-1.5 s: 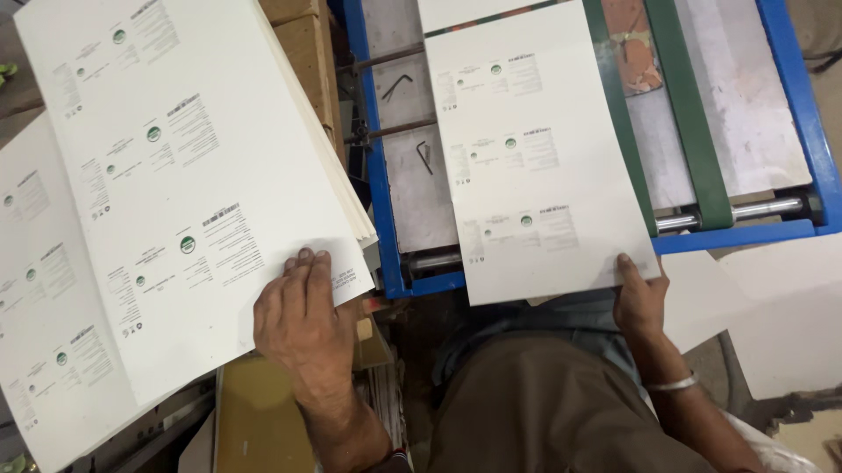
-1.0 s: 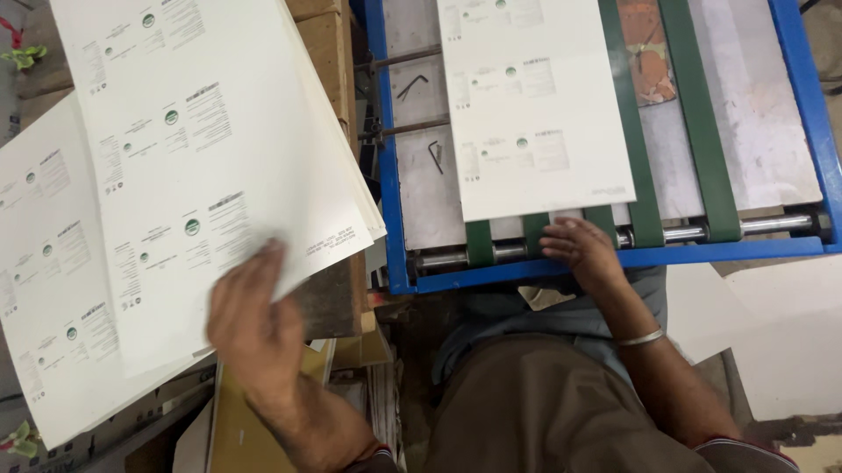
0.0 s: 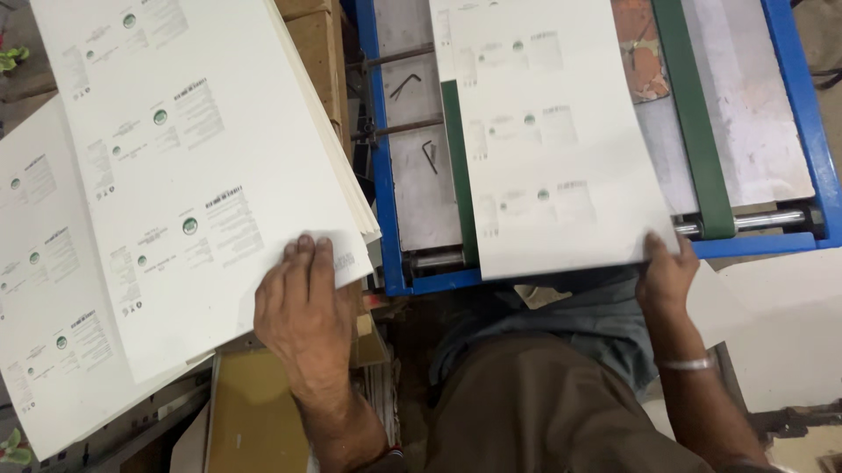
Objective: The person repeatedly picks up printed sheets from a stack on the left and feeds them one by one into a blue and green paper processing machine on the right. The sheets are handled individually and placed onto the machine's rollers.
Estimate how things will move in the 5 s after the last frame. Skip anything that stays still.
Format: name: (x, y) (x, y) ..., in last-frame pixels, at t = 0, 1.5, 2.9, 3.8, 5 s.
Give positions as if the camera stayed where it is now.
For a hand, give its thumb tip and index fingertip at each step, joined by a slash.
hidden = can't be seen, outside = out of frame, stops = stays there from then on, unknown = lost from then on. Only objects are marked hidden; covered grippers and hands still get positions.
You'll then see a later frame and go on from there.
printed white sheet: (553, 138) (548, 49) hidden hidden hidden
printed white sheet: (197, 164) (392, 118) (519, 76) (519, 76) hidden
printed white sheet: hidden (166, 170) (182, 184) (545, 150) (526, 68)
printed white sheet: hidden hidden hidden (188, 173) (342, 162)
left hand: (340, 265)/(321, 242) (454, 291)/(415, 246) (287, 296)/(290, 255) (345, 278)/(322, 252) (493, 296)/(471, 249)
right hand: (652, 233)/(659, 221) (537, 205)/(534, 187) (543, 222)/(525, 214) (631, 252)/(636, 237) (507, 254)/(492, 219)

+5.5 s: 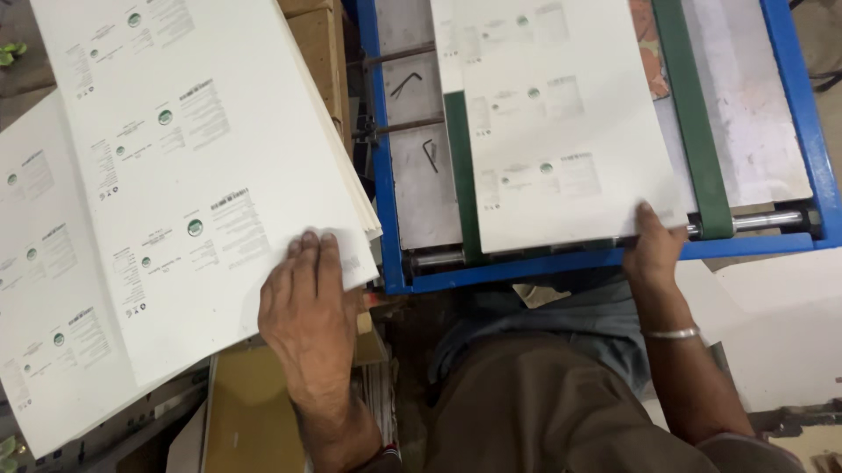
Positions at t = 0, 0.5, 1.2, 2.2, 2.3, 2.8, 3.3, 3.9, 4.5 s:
printed white sheet: (559, 112) (543, 158) (500, 19) (500, 19) (500, 19) hidden hidden hidden hidden
printed white sheet: (200, 164) (207, 179) (195, 174) (540, 169) (540, 162) (536, 89) (529, 67) hidden hidden
printed white sheet: hidden hidden hidden (201, 173) (199, 178) (207, 168) (340, 152) (549, 136) (539, 110)
printed white sheet: hidden hidden hidden hidden hidden hidden (135, 185) (195, 164) (208, 172)
left hand: (345, 276)/(327, 239) (385, 291)/(324, 257) (315, 291)/(303, 250) (345, 277)/(327, 257) (340, 283)/(325, 260) (340, 292)/(325, 258) (505, 294)/(476, 247) (344, 268)/(329, 242) (346, 282)/(334, 248)
right hand: (641, 204)/(656, 189) (618, 260)/(623, 254) (539, 230)/(519, 220) (633, 265)/(636, 249) (627, 264)/(632, 247) (589, 206)/(579, 203) (499, 256)/(478, 224) (636, 236)/(637, 221) (613, 197)/(610, 188)

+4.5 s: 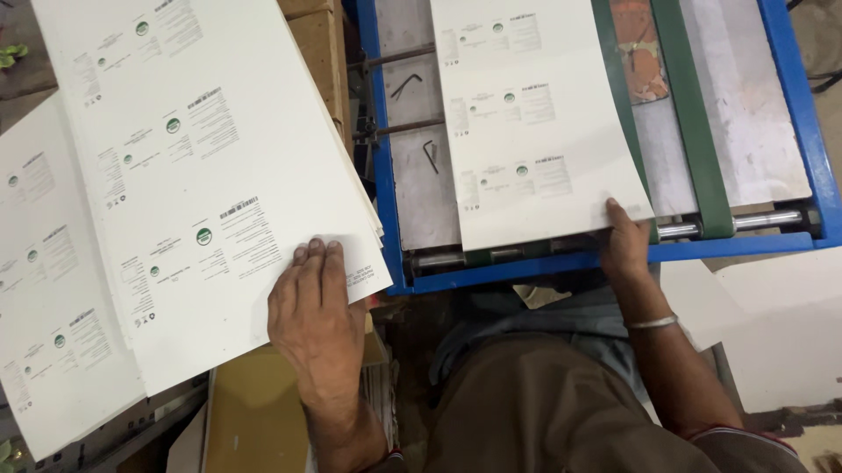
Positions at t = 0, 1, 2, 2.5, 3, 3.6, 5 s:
printed white sheet: (210, 171) (519, 95) (524, 87) (528, 68) hidden hidden hidden
printed white sheet: hidden (189, 149) (193, 163) (341, 156) (546, 115) (529, 129) (426, 47)
printed white sheet: hidden hidden hidden (119, 190) (165, 151) (188, 168) (550, 121)
left hand: (347, 282)/(335, 247) (342, 257)/(313, 222) (317, 273)/(314, 240) (505, 296)/(486, 249) (316, 247)/(305, 223) (316, 256)/(309, 231) (329, 238)/(308, 234)
right hand: (612, 199)/(610, 190) (615, 182)/(627, 176) (593, 194)/(582, 195) (506, 251)/(486, 227) (626, 205)/(635, 189) (600, 218)/(593, 214) (640, 227)/(649, 206)

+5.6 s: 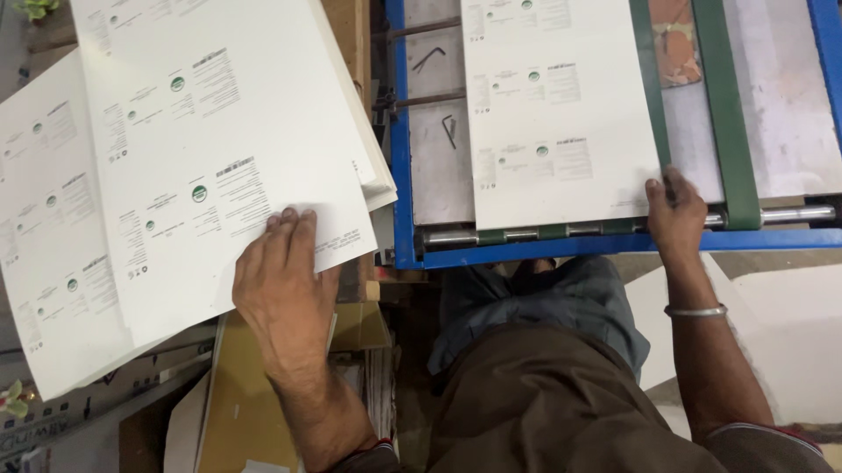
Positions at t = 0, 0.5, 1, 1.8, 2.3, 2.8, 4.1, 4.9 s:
printed white sheet: (559, 92) (539, 61) hidden hidden hidden hidden hidden hidden
printed white sheet: (217, 138) (231, 173) (534, 92) (560, 97) (512, 63) (512, 63) hidden hidden
printed white sheet: hidden (110, 184) (188, 133) (215, 138) (308, 133) (523, 100) (554, 43) hidden
printed white sheet: hidden hidden hidden hidden (133, 161) (133, 161) (206, 111) (570, 93)
left hand: (334, 256)/(305, 217) (410, 246)/(403, 194) (307, 239)/(285, 207) (333, 242)/(324, 207) (432, 234)/(422, 186) (362, 192)/(309, 141) (285, 243)/(282, 207) (328, 219)/(315, 187)
right hand: (653, 180)/(670, 166) (527, 240)/(498, 215) (644, 166)/(654, 145) (633, 192)/(637, 181) (536, 224)/(508, 199) (631, 162)/(644, 142) (593, 180)/(577, 178) (654, 187)/(670, 175)

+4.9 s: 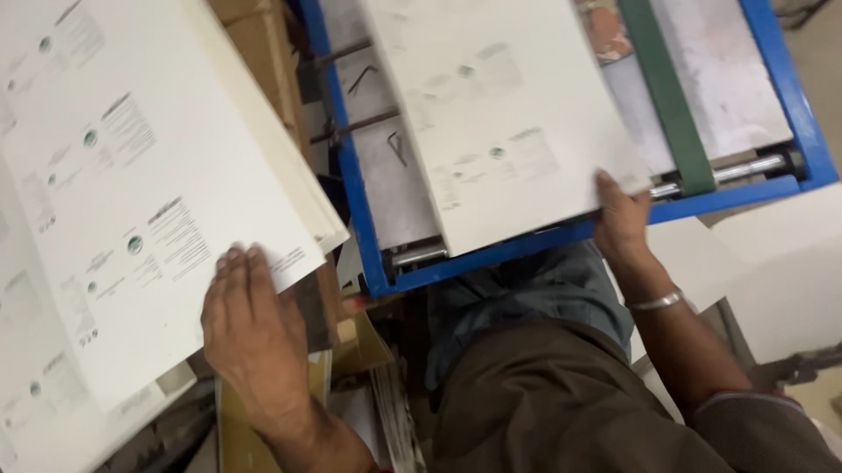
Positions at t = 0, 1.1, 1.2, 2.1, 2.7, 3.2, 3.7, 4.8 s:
printed white sheet: (500, 99) (491, 70) (491, 70) hidden hidden hidden hidden hidden
printed white sheet: (138, 177) (132, 200) (119, 208) (504, 136) (480, 77) (455, 72) hidden hidden
printed white sheet: hidden hidden (267, 212) (120, 198) (128, 209) (151, 219) (455, 101) (478, 86)
printed white sheet: hidden hidden hidden hidden hidden (41, 327) (128, 200) (130, 193)
left hand: (275, 275)/(254, 247) (274, 305)/(257, 260) (214, 307)/(196, 271) (269, 259)/(251, 244) (265, 293)/(242, 266) (266, 303)/(248, 274) (283, 273)/(241, 248) (263, 282)/(240, 251)
right hand: (600, 173)/(613, 158) (517, 193)/(502, 189) (493, 206)/(474, 199) (598, 232)/(597, 217) (562, 158)/(548, 159) (482, 241)/(450, 224) (569, 154)/(578, 133) (545, 178)/(532, 177)

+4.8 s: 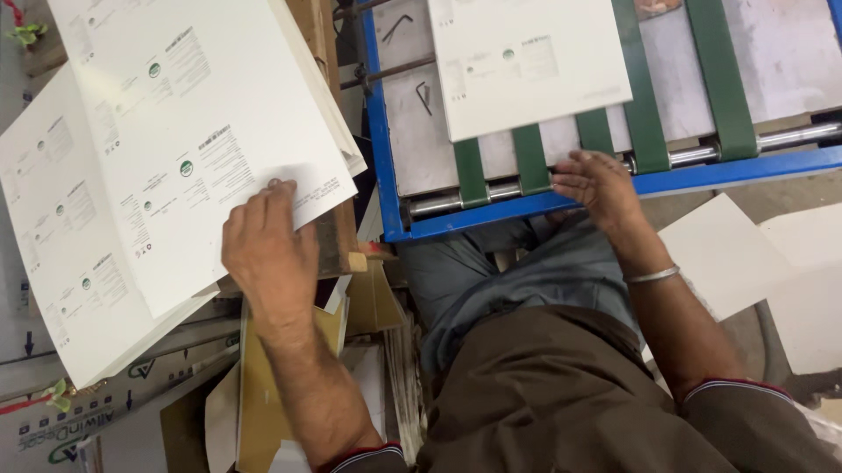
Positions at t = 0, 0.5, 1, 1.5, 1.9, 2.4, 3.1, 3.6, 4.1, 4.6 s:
printed white sheet: (197, 112) (201, 119) (385, 79) (546, 62) (537, 1) outside hidden hidden hidden hidden
printed white sheet: hidden hidden (184, 126) (187, 86) (193, 101) (287, 86) (551, 85) (535, 20) outside hidden
printed white sheet: hidden hidden hidden hidden hidden (129, 130) (193, 109) (201, 115) (324, 84) (549, 43)
printed white sheet: hidden hidden hidden hidden hidden hidden hidden hidden (146, 124) (183, 104)
left hand: (303, 216)/(286, 182) (296, 225)/(289, 190) (443, 239)/(413, 203) (312, 205)/(308, 190) (311, 224)/(313, 198) (449, 214)/(436, 173) (320, 220)/(313, 201) (320, 243)/(308, 208) (485, 224)/(465, 178) (324, 211)/(311, 188)
right hand: (586, 155)/(573, 154) (506, 189)/(483, 181) (554, 140)/(549, 126) (629, 166)/(637, 152) (603, 91)/(595, 86) (483, 190)/(454, 167) (646, 185)/(653, 170) (603, 126)/(597, 127) (502, 194)/(481, 177) (665, 135)/(673, 120)

